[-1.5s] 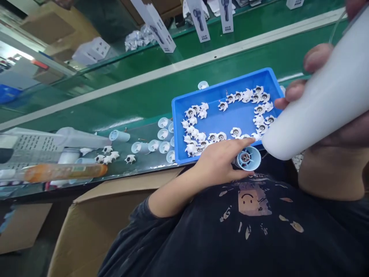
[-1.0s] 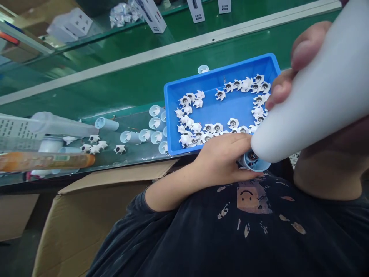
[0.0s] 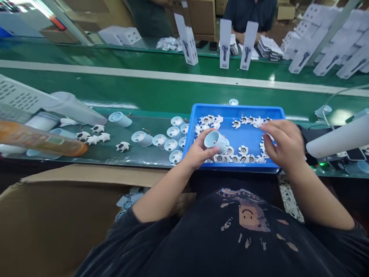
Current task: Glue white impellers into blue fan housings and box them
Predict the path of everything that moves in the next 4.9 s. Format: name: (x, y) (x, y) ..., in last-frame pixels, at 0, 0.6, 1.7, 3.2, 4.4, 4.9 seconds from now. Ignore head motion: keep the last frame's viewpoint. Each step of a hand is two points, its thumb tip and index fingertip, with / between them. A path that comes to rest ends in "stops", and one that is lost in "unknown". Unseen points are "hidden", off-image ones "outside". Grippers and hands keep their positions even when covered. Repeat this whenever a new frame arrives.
light blue fan housing: (216, 142) (224, 143) (229, 154) (211, 88) hidden (228, 102)
white impeller: hidden hidden (231, 154) (212, 88) hidden hidden
left hand: (221, 150)/(218, 131) (232, 154)/(231, 135) (230, 161)/(227, 150) (213, 97)/(210, 86) (136, 186)/(133, 189) unknown

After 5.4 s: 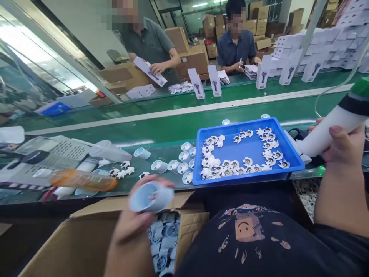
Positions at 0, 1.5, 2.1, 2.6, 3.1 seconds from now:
white glue bottle: (332, 129) (302, 147) (302, 147) (302, 147) hidden
light blue fan housing: hidden (196, 178) (198, 170) (221, 179) (222, 182)

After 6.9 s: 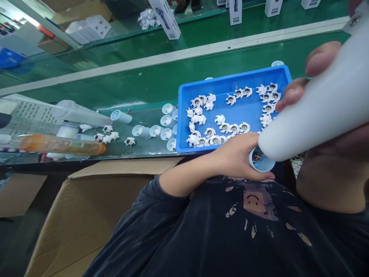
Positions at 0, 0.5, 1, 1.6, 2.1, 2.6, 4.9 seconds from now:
light blue fan housing: (262, 158) (258, 157) (195, 135) (200, 136) (197, 133) (202, 141) (210, 77)
left hand: (272, 175)/(274, 152) (262, 181)/(271, 139) (197, 147)/(187, 125) (192, 150)/(195, 124) (196, 143)/(193, 122) (204, 154)/(200, 129) unknown

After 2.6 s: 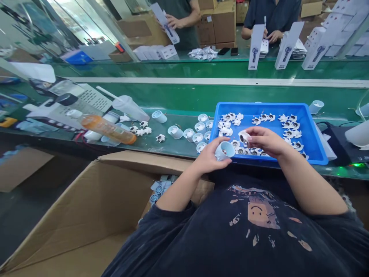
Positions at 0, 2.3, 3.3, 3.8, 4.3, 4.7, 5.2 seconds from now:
white glue bottle: (359, 135) (359, 135) (359, 135) (362, 127) (366, 118) outside (355, 114)
light blue fan housing: (225, 151) (236, 102) stops
light blue fan housing: hidden hidden hidden hidden (194, 147) (284, 166) (279, 168)

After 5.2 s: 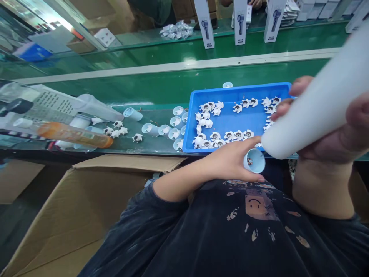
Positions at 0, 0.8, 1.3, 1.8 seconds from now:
light blue fan housing: (254, 161) (183, 151) (191, 150) (197, 149)
left hand: (261, 179)/(265, 146) (194, 162)/(183, 140) (198, 161)/(195, 140) (207, 160)/(201, 138)
right hand: (367, 77)/(298, 86) (209, 124)/(212, 120) (215, 125)/(219, 121) (205, 140)/(209, 139)

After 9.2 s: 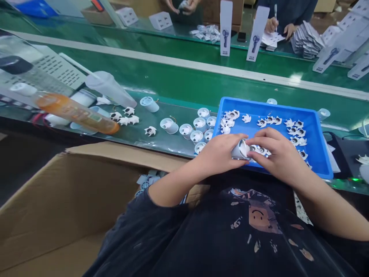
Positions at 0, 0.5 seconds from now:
left hand: (246, 158)/(248, 140) (249, 154)/(256, 139)
right hand: (248, 150)/(244, 145) (248, 152)/(242, 129)

